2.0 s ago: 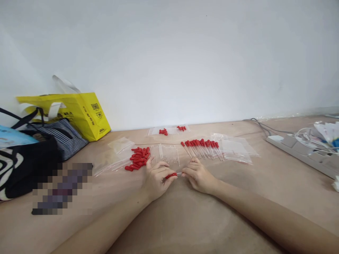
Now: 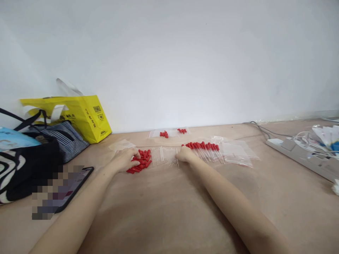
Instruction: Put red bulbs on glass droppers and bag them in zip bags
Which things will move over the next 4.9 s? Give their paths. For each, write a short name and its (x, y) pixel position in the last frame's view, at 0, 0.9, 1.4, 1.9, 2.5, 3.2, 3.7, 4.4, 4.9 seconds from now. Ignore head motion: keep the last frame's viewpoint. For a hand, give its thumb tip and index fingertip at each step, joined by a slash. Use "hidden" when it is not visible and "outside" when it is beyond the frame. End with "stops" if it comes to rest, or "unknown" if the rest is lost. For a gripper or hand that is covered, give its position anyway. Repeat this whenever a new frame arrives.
clear glass dropper tube: hidden (190, 163) (189, 165) (189, 167) (186, 167) (181, 171) (182, 174) stops
left hand: (138, 162)/(138, 160) (142, 159)/(140, 159) (148, 158)/(146, 160) (175, 180)/(174, 181) (174, 172)/(176, 173) (175, 173)/(176, 174) (177, 175)/(177, 177) (176, 177)/(177, 179) (177, 178)/(178, 180)
right hand: (178, 156)/(179, 153) (192, 167)/(195, 168) (192, 167)/(194, 169) (191, 169)/(192, 170) (190, 170)/(186, 170) (187, 174)/(182, 176) (186, 175)/(182, 179) (184, 176)/(184, 177) (183, 177)/(182, 179)

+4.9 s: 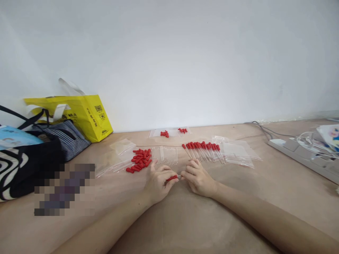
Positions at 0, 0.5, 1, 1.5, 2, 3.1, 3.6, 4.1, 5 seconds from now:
red rubber bulb: (172, 178) (172, 174) (184, 150) (195, 145) hidden hidden hidden hidden hidden
clear glass dropper tube: (181, 176) (181, 175) (192, 157) hidden hidden hidden hidden hidden hidden
red rubber bulb: hidden hidden hidden hidden (144, 160) (172, 173) (175, 171) (175, 171) (175, 175)
clear glass dropper tube: hidden hidden hidden hidden hidden (180, 148) (184, 168) (182, 172) (183, 174)
left hand: (177, 178)/(178, 180) (174, 175)/(175, 175) (170, 171)/(170, 159) (169, 172)/(171, 169) (151, 160)/(149, 161) (172, 173)/(173, 172) (174, 172)/(177, 171) (174, 172)/(177, 172) (177, 175)/(178, 177)
right hand: (183, 177)/(182, 179) (185, 175)/(183, 176) (195, 161)/(194, 164) (200, 150)/(200, 151) (184, 151)/(186, 154) (181, 151)/(182, 154) (189, 171)/(183, 170) (187, 175)/(181, 174) (186, 174)/(181, 175)

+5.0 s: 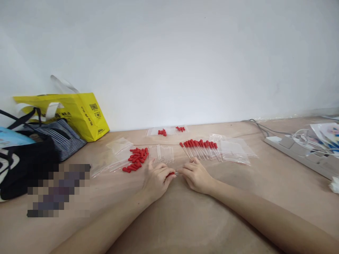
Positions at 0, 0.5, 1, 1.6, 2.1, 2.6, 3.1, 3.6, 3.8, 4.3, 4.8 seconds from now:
red rubber bulb: (172, 174) (172, 173) (171, 175) (178, 157) (204, 146) hidden hidden hidden hidden hidden hidden
clear glass dropper tube: (180, 173) (180, 172) (179, 174) (187, 159) hidden hidden hidden hidden hidden hidden hidden
red rubber bulb: hidden hidden hidden hidden hidden hidden hidden (148, 152) (166, 166) (174, 172) (171, 166)
clear glass dropper tube: hidden hidden hidden hidden hidden hidden hidden hidden (177, 146) (183, 166) (180, 167)
left hand: (174, 174)/(175, 176) (173, 174)/(174, 174) (174, 176)/(174, 177) (166, 169)/(171, 163) (166, 170)/(168, 168) (158, 162)/(157, 163) (148, 157)/(145, 157) (149, 155)/(147, 156) (164, 167)/(164, 168) (172, 172)/(175, 173) (171, 168)/(174, 166)
right hand: (183, 173)/(178, 174) (184, 172)/(182, 172) (182, 174)/(181, 176) (191, 163)/(189, 165) (203, 149)/(203, 154) (200, 149)/(201, 150) (173, 153)/(176, 151) (172, 152)/(172, 153) (177, 149)/(178, 152) (189, 168)/(186, 169) (185, 171)/(181, 171)

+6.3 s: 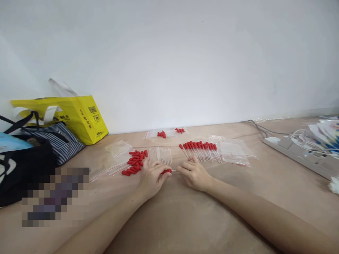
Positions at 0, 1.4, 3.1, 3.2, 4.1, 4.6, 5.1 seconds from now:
red rubber bulb: (167, 171) (171, 160) hidden hidden hidden hidden hidden
clear glass dropper tube: (176, 171) (181, 162) hidden hidden hidden hidden hidden
clear glass dropper tube: hidden hidden hidden hidden (179, 166) (176, 171) (174, 175)
left hand: (170, 173)/(171, 172) (166, 170)/(167, 164) (144, 153)/(140, 158) (145, 151)/(142, 156) (165, 177)/(164, 174) (166, 173)/(167, 173) (169, 177)/(170, 178)
right hand: (182, 171)/(177, 172) (184, 163)/(184, 166) (169, 156)/(171, 154) (170, 155)/(172, 153) (187, 170)/(178, 167) (181, 174)/(175, 172) (182, 176)/(178, 180)

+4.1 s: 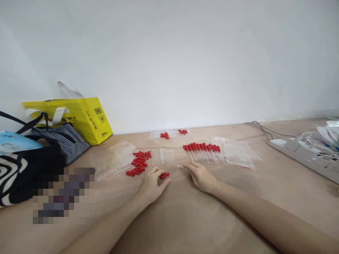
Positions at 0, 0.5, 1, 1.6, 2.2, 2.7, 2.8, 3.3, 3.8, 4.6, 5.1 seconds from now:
clear glass dropper tube: (183, 167) (180, 171) (178, 176) (177, 175) (178, 177) (178, 177) (178, 178) (178, 175) (178, 173) hidden hidden
left hand: (168, 178)/(168, 175) (170, 174)/(171, 174) (172, 178)/(174, 179) (173, 178)/(174, 173) (173, 179)/(173, 180) (174, 180)/(174, 183) (175, 181)/(174, 183) (172, 177)/(173, 176) (172, 175)/(172, 177) (157, 164)/(155, 160) (141, 160)/(140, 161)
right hand: (190, 171)/(181, 168) (184, 175)/(179, 173) (185, 177)/(181, 180) (182, 176)/(176, 176) (184, 175)/(180, 177) (184, 177)/(179, 180) (184, 177)/(179, 180) (183, 175)/(179, 176) (181, 174)/(180, 175) (183, 153)/(182, 152) (172, 156)/(176, 154)

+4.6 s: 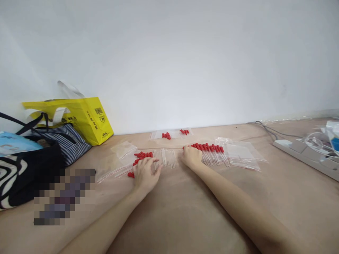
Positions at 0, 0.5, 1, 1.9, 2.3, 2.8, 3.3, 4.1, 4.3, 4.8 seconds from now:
clear glass dropper tube: hidden hidden (177, 157) (183, 176) (183, 175) (182, 177) stops
left hand: (159, 166)/(158, 162) (143, 161)/(143, 163) (142, 161)/(139, 166) (175, 179)/(177, 180) (175, 178)/(177, 178) (175, 179)/(177, 180) (177, 181)/(179, 182) stops
right hand: (185, 154)/(185, 153) (175, 157)/(178, 155) (179, 154)/(181, 155) (192, 176)/(186, 175) (190, 178)/(185, 177) (191, 180)/(184, 180) (190, 180)/(183, 181) (190, 180)/(185, 183) (190, 181)/(185, 184) (187, 180)/(186, 181)

